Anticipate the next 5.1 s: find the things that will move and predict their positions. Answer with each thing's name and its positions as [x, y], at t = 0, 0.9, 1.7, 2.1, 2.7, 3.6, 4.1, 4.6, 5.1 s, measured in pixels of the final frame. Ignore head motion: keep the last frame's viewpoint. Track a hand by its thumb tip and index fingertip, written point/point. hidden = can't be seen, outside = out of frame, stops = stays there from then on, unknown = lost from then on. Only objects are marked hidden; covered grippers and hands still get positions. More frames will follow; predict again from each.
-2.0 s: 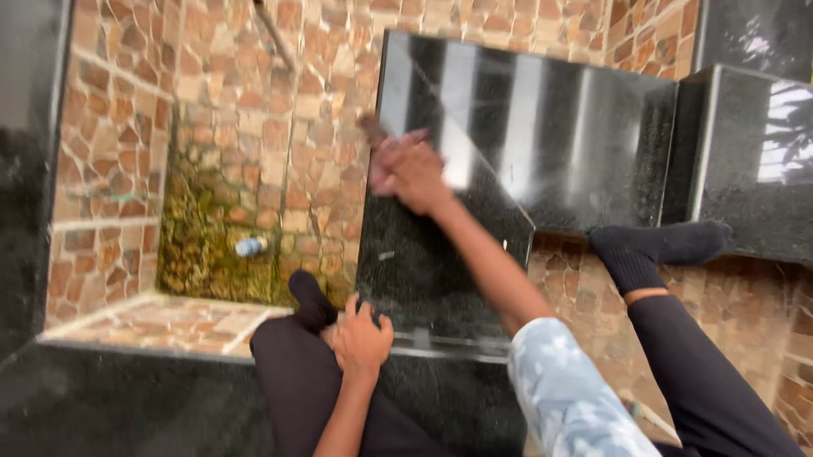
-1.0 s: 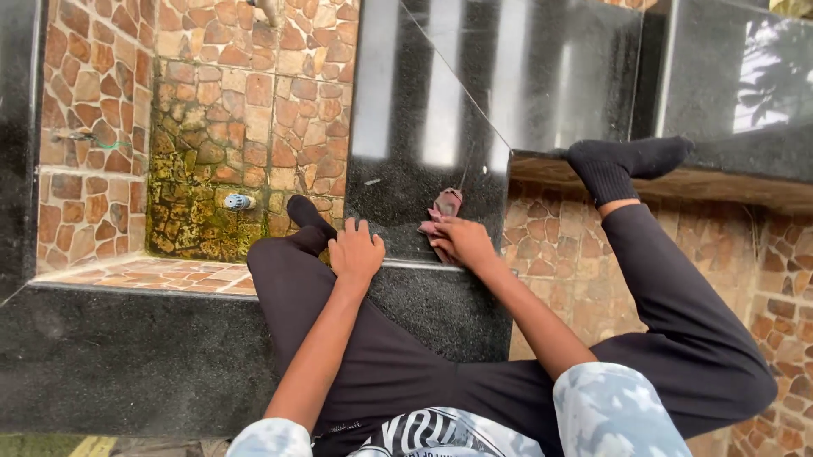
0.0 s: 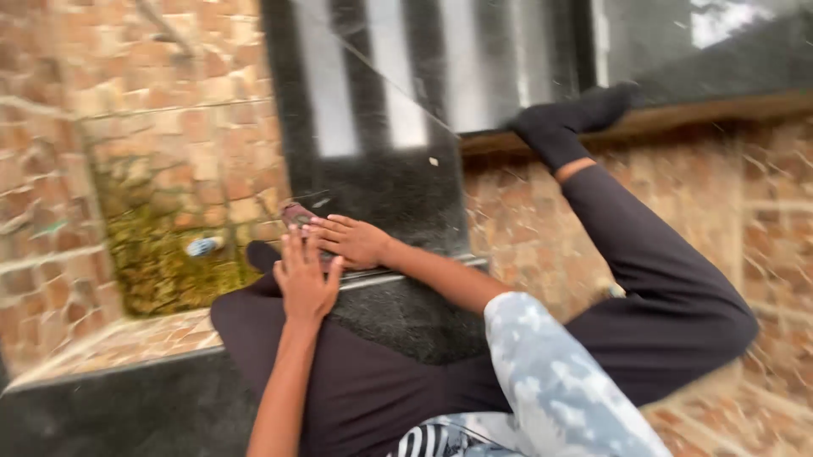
pink cleaning cloth: [305, 225] [452, 205] [453, 199] [453, 220] [339, 229] [322, 180] [325, 245] [386, 232] [291, 181]
left hand: [338, 257]/[311, 227] [347, 265]/[320, 230] [351, 262]/[325, 231] [349, 257]/[326, 231] [336, 259]/[310, 229] [342, 259]/[310, 232] [343, 262]/[308, 233] [345, 259]/[312, 231] [355, 256]/[340, 262]
right hand: [331, 258]/[312, 230] [442, 223]/[469, 185] [448, 194]/[476, 188] [443, 218]/[478, 214] [333, 257]/[319, 232] [332, 195]/[325, 163] [348, 277]/[323, 273] [416, 251]/[387, 233] [305, 223]/[288, 199]

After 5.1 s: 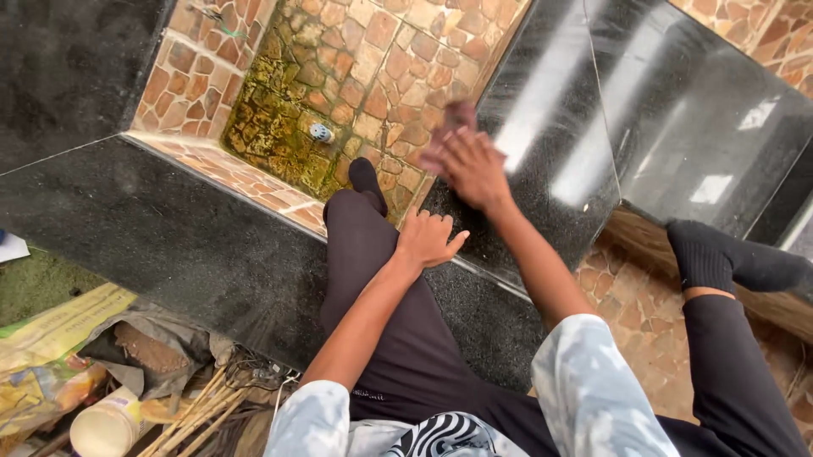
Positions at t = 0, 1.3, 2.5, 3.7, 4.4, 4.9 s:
pink cleaning cloth: [453, 133] [488, 77] outside [515, 253] [574, 133] [574, 258]
left hand: [465, 234]/[442, 229] [466, 237]/[438, 244] [462, 236]/[439, 243] [437, 251]/[425, 232] [398, 232]/[391, 225] [452, 236]/[444, 214]
right hand: [437, 176]/[438, 146] [467, 103]/[475, 84] outside [482, 272]/[510, 250] [618, 150]/[610, 150] [588, 254]/[601, 252]

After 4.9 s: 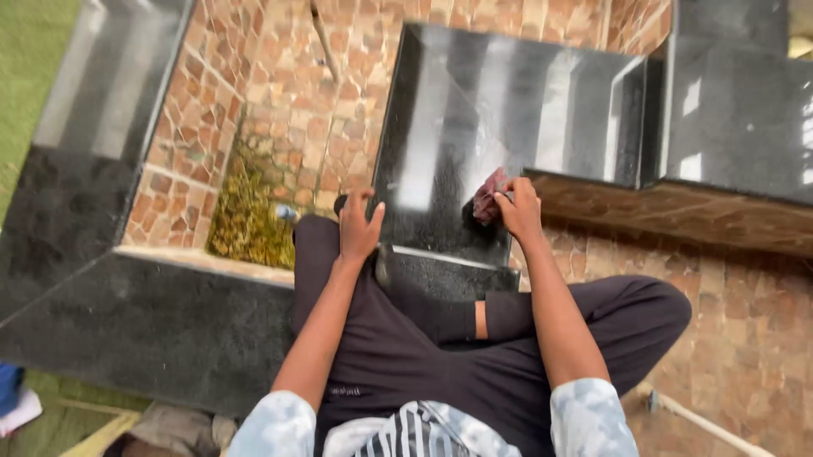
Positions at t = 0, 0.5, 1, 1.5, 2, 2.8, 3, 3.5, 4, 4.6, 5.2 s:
pink cleaning cloth: [490, 197] [476, 205] [478, 202] [561, 136] [628, 158] [558, 186] [554, 192] [524, 193] [503, 185] [529, 176] [433, 236]
left hand: [378, 205]/[367, 193] [366, 201]/[361, 192] [359, 195]/[357, 192] [352, 193]/[352, 191] [397, 271]/[406, 258] [364, 245]/[342, 207] [373, 272]/[385, 254] [329, 235]/[330, 219] [293, 232]/[302, 235] [390, 215]/[373, 198] [392, 220]/[383, 199]
right hand: [498, 188]/[508, 183] [465, 213]/[478, 199] [471, 212]/[479, 198] [577, 138]/[594, 126] [662, 159]/[657, 148] [567, 187]/[580, 186] [560, 194]/[574, 188] [530, 197]/[541, 191] [509, 188]/[518, 181] [536, 185]/[549, 178] [392, 230]/[393, 224]

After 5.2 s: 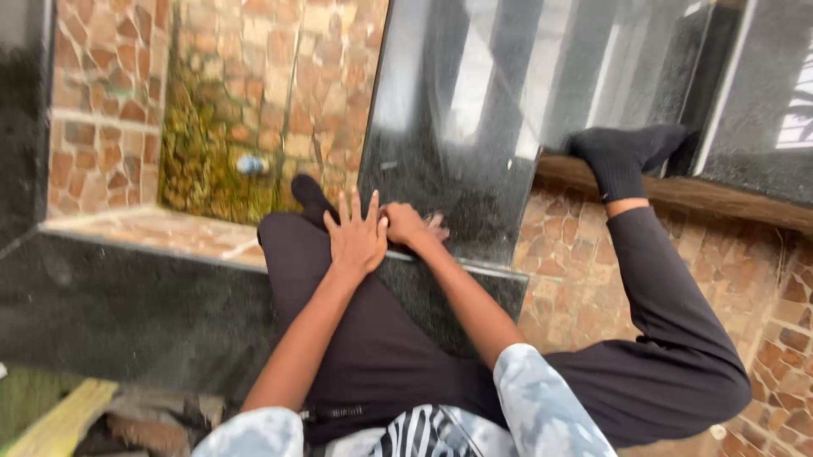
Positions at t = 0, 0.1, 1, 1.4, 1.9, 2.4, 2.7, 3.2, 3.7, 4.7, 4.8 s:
pink cleaning cloth: [429, 230] [434, 230] [422, 211] [514, 174] [474, 214] [402, 158] [432, 170] [369, 176] [494, 117] [374, 168] [394, 161]
left hand: [384, 220]/[374, 191] [388, 220]/[379, 194] [386, 219]/[380, 192] [403, 225]/[386, 192] [403, 225]/[389, 195] [400, 229]/[393, 228] [400, 233]/[390, 232] [399, 236]/[387, 239] [396, 235]/[387, 238] [397, 234]/[390, 227] [396, 235]/[390, 228]
right hand: [383, 221]/[383, 212] [387, 228]/[384, 219] [385, 204]/[389, 191] [507, 188]/[515, 175] [467, 225]/[468, 211] [400, 173]/[395, 167] [432, 183]/[432, 178] [367, 193]/[361, 182] [482, 124]/[493, 109] [387, 194]/[371, 180] [404, 175]/[396, 170]

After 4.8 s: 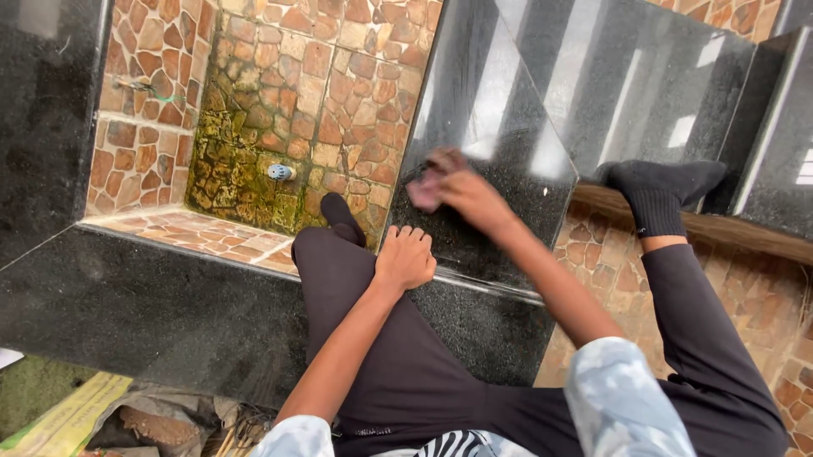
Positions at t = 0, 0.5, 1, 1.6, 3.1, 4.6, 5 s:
pink cleaning cloth: [432, 180] [416, 169] [513, 101] [566, 119] [453, 262] [441, 246] [424, 188]
left hand: [428, 255]/[421, 247] [428, 257]/[419, 249] [429, 257]/[426, 236] [428, 258]/[428, 230] [433, 255]/[425, 241] [384, 213]/[387, 214] [391, 213]/[391, 217]
right hand: [441, 195]/[433, 189] [418, 202]/[403, 189] [492, 125]/[486, 108] [556, 142]/[550, 124] [458, 277]/[461, 267] [448, 257]/[442, 242] [419, 203]/[427, 190]

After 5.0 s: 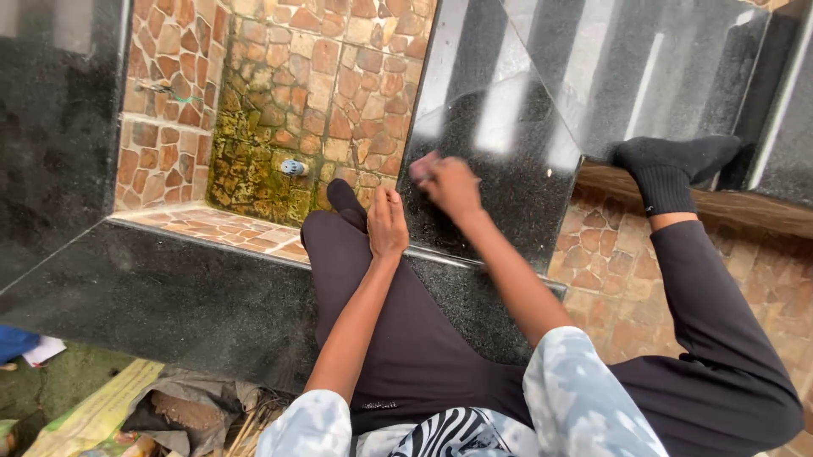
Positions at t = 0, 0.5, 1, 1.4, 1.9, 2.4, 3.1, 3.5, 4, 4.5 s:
pink cleaning cloth: [427, 169] [436, 153] [410, 218] [424, 109] [518, 157] [428, 220] [421, 232] [567, 171] [529, 237] [495, 237]
left hand: [394, 192]/[395, 197] [375, 197]/[390, 202] [382, 194]/[394, 200] [387, 193]/[397, 202] [396, 192]/[401, 202] [405, 194]/[408, 197] [410, 196]/[411, 203] [417, 196]/[412, 199] [422, 196]/[414, 205] [425, 197]/[413, 209]
right hand: [423, 184]/[430, 172] [443, 155]/[435, 147] [397, 225]/[396, 219] [427, 129]/[421, 113] [527, 162]/[522, 150] [434, 225]/[422, 213] [416, 231]/[417, 215] [575, 171]/[575, 154] [542, 235]/[529, 225] [513, 240]/[498, 232]

